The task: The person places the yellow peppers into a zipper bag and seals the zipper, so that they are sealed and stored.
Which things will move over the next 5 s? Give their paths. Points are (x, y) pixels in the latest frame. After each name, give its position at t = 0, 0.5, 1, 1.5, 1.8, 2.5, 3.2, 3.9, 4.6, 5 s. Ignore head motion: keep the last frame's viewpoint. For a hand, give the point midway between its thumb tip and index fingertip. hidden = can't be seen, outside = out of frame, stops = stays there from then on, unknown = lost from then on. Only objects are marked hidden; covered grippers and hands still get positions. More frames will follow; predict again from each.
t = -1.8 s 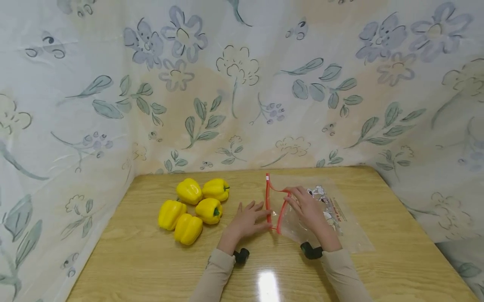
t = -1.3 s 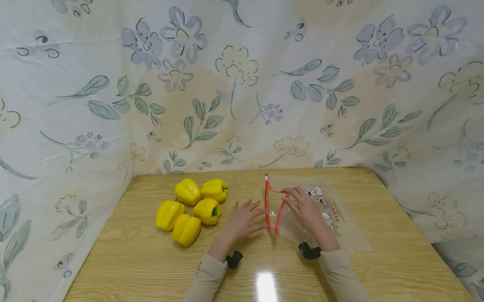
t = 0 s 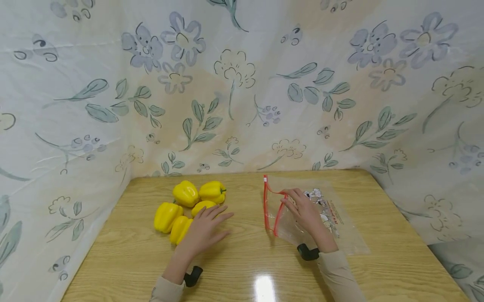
yellow bell pepper: (182, 230) (182, 230) (182, 230) (184, 229) (184, 231) (188, 237) (203, 232) (218, 229) (230, 226) (237, 225)
left hand: (233, 224) (214, 226) (199, 227) (194, 226) (192, 229) (195, 234) (209, 231) (224, 228) (237, 225) (244, 222)

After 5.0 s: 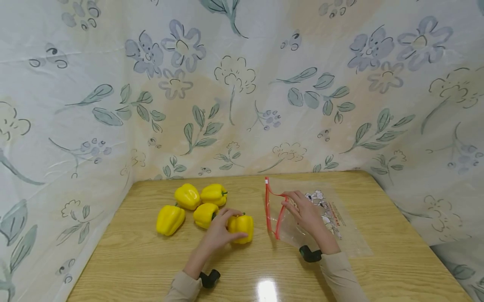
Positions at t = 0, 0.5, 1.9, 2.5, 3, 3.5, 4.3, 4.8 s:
yellow bell pepper: (240, 229) (248, 224) (263, 217) (270, 221) (272, 222) (276, 223) (280, 224) (287, 226)
left hand: (247, 226) (252, 220) (265, 214) (268, 219) (266, 221) (269, 224) (271, 220) (276, 223)

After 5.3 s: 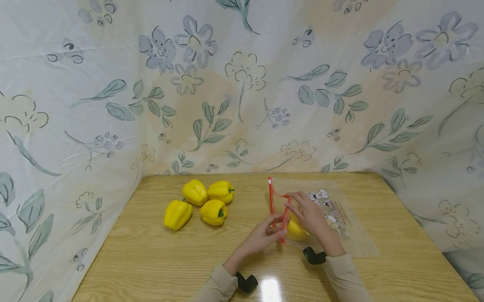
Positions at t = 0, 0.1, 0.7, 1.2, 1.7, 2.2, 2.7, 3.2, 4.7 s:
left hand: (288, 225) (288, 225) (284, 225) (274, 219) (259, 212) (239, 207) (227, 208) (219, 208) (223, 209)

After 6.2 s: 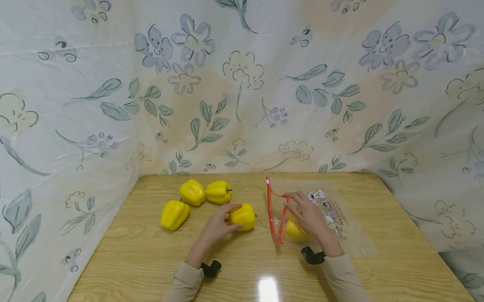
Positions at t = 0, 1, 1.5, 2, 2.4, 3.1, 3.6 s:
yellow bell pepper: (242, 217) (263, 216) (268, 211) (271, 208) (272, 207) (275, 205) (277, 204)
left hand: (244, 217) (264, 215) (270, 210) (274, 207) (275, 206) stops

